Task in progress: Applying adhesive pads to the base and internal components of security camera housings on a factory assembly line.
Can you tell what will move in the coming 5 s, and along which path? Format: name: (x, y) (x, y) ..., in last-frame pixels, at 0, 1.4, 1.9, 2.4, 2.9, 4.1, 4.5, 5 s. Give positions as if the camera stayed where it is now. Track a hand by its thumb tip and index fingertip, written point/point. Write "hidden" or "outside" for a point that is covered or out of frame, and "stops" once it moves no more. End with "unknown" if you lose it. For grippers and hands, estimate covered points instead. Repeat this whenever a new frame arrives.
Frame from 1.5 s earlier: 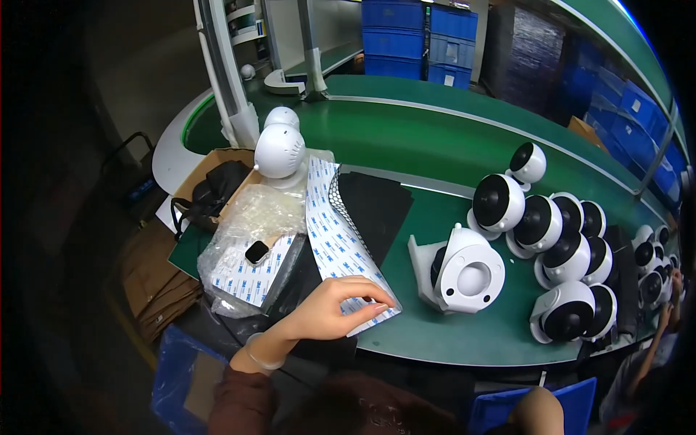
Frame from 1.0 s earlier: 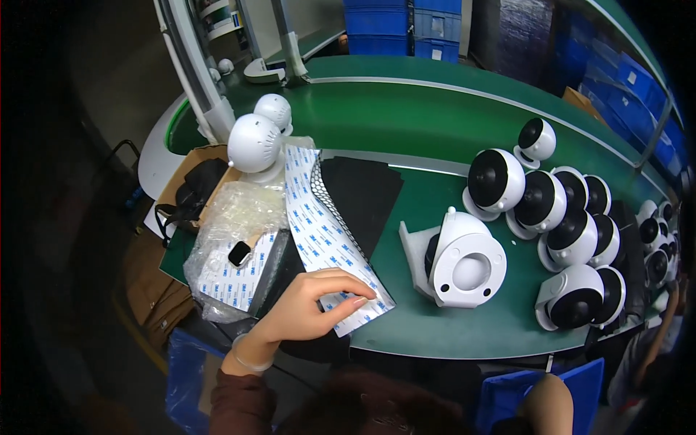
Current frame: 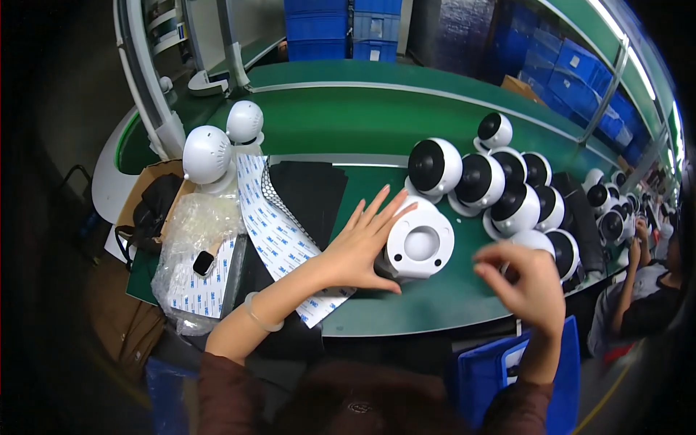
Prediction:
white dome security camera with ring base: (245, 122) (283, 120) (342, 88) (449, 64) (410, 120) (465, 249) stops
sheet of black adhesive pads with printed backing: (281, 239) (281, 239) (281, 239) (276, 235) (256, 210) (293, 272) (336, 318) (432, 352)
left hand: (398, 287)/(410, 204) (320, 292)/(310, 255) (302, 292)/(281, 250) (293, 279)/(298, 260) (268, 271)/(264, 256) (261, 271)/(264, 243) (344, 375)/(370, 376) (375, 358)/(384, 307)
right hand: (483, 268)/(483, 259) (272, 119)/(308, 103) (329, 81)/(363, 71) (434, 59)/(442, 56) (395, 118)/(422, 102) (477, 256)/(495, 220) (409, 287)/(392, 279) (506, 326)/(494, 318)

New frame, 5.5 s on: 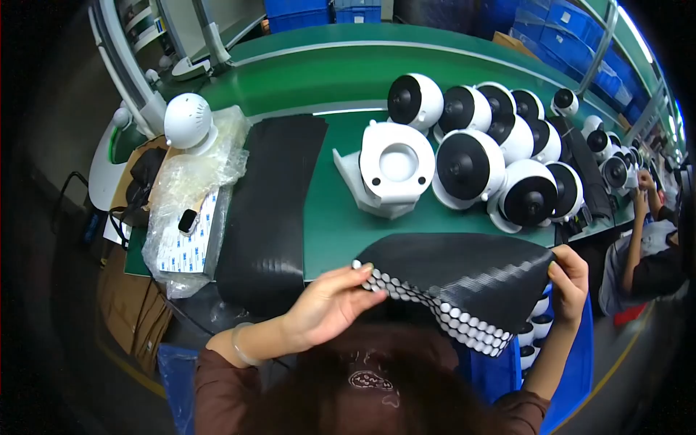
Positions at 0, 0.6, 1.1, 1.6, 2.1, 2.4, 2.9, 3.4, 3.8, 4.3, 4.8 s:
sheet of black adhesive pads with printed backing: (462, 285) (412, 297) (399, 290) (394, 310) (411, 301) (408, 292) (403, 265) (394, 259) (398, 259) (397, 258) (406, 253)
left hand: (357, 267)/(372, 265) (405, 310)/(412, 295) (383, 282)/(380, 280) (333, 249)/(338, 247) (338, 249)/(342, 246) (346, 243)/(353, 240) (381, 250)/(386, 244) (374, 249)/(380, 246) (376, 251)/(378, 248) (377, 249)/(377, 247) (381, 230)/(385, 230)
right hand: (551, 265)/(543, 259) (423, 321)/(428, 292) (428, 300)/(431, 284) (408, 315)/(397, 293) (419, 294)/(417, 288) (437, 300)/(435, 293) (431, 263)/(437, 244) (401, 257)/(404, 243) (403, 253)/(408, 239) (406, 250)/(410, 237) (438, 200)/(439, 194)

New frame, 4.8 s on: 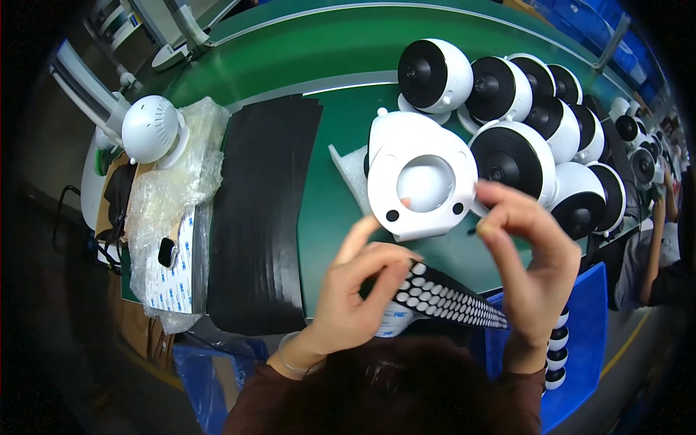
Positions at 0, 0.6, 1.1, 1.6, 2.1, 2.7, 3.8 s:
sheet of black adhesive pads with printed backing: (435, 297) (443, 286) (442, 285) (407, 306) (408, 320) (417, 315) (444, 296)
left hand: (401, 263)/(407, 261) (416, 263)/(421, 252) (417, 263)/(421, 255) (368, 295)/(381, 290) (383, 306)/(386, 300) (397, 306)/(389, 301) (401, 270)/(408, 259)
right hand: (487, 232)/(490, 225) (438, 178)/(438, 168) (436, 174)/(436, 164) (424, 303)/(432, 274) (430, 313)/(432, 304) (428, 309)/(438, 297) (482, 163)/(481, 161)

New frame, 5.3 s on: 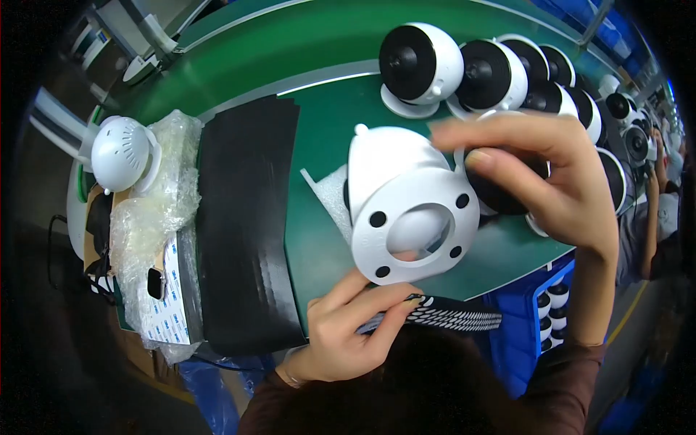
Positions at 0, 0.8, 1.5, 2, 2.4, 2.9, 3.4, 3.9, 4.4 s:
white dome security camera with ring base: (409, 203) (242, 38) (306, 6) stops
white dome security camera with ring base: hidden (110, 108) (110, 108) (110, 108) (110, 108) (151, 90) (193, 127) (333, 198) (367, 182)
sheet of black adhesive pads with printed backing: (437, 315) (390, 331) (391, 319) (394, 327) (332, 314) (287, 306) (357, 324) (405, 324) (393, 325)
left hand: (400, 299)/(403, 288) (344, 320)/(349, 305) (324, 299)/(323, 293) (321, 293)/(321, 287) (265, 286)/(268, 283) (269, 293)/(270, 299) (289, 307)/(290, 295) (373, 292)/(371, 284) (333, 305)/(342, 297)
right hand: (460, 186)/(434, 141) (282, 48)/(282, 46) (426, 72)/(379, 12) (419, 194)/(393, 81) (186, 102)/(180, 76) (162, 117)/(147, 81) (241, 55)/(286, 88) (382, 179)/(385, 137) (414, 168)/(403, 126)

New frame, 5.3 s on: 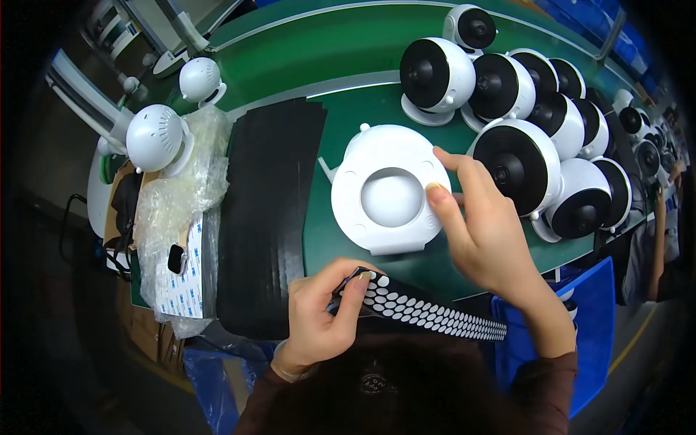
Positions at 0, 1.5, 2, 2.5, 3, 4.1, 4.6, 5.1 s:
white dome security camera with ring base: (389, 188) (387, 190) (406, 198) (408, 199) (410, 194) stops
sheet of black adhesive pads with printed backing: (422, 310) (412, 311) (449, 304) (449, 304) (435, 312) (412, 315) (423, 315) (416, 294)
left hand: (360, 274)/(372, 271) (382, 291)/(383, 282) (409, 282)/(419, 268) (410, 283)/(417, 271) (386, 303)/(396, 294) (398, 298)/(393, 298) (400, 300)/(397, 299) (402, 280)/(406, 264)
right hand: (435, 193)/(447, 158) (427, 304)/(429, 298) (476, 232)/(479, 226) (464, 234)/(472, 228) (473, 262)/(468, 252) (426, 312)/(431, 300) (432, 309)/(438, 298) (426, 250)/(424, 238)

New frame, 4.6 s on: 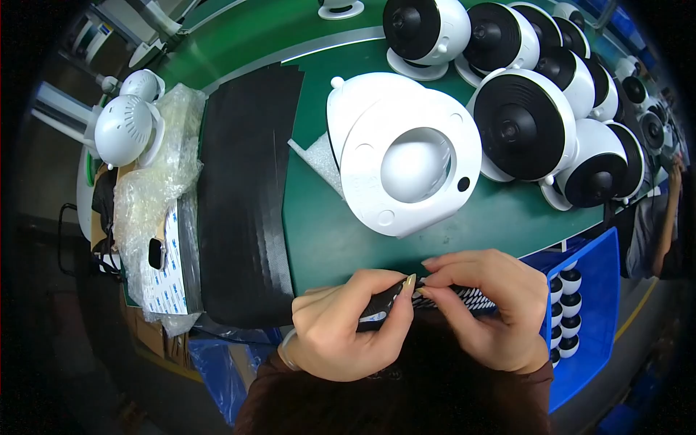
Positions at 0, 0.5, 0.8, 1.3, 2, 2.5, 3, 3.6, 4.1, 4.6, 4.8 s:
sheet of black adhesive pads with printed backing: (426, 299) (417, 275) (417, 273) (428, 286) (404, 296) (409, 296) (448, 287) (445, 284) (401, 291) stops
left hand: (398, 282)/(394, 282) (398, 257)/(403, 239) (397, 259)/(400, 238) (378, 272)/(380, 259) (386, 278)/(379, 272) (382, 272)/(378, 271) (399, 265)/(407, 253) (401, 260)/(402, 251) (369, 279)/(374, 274) (380, 271)/(373, 271) (378, 266)/(372, 269)
right hand: (437, 291)/(444, 279) (426, 220)/(423, 206) (423, 218)/(420, 206) (463, 213)/(459, 200) (424, 292)/(428, 276) (427, 283)/(432, 271) (487, 134)/(481, 130) (468, 124)/(472, 122) (428, 298)/(434, 280) (433, 284)/(440, 277) (434, 280)/(440, 270)

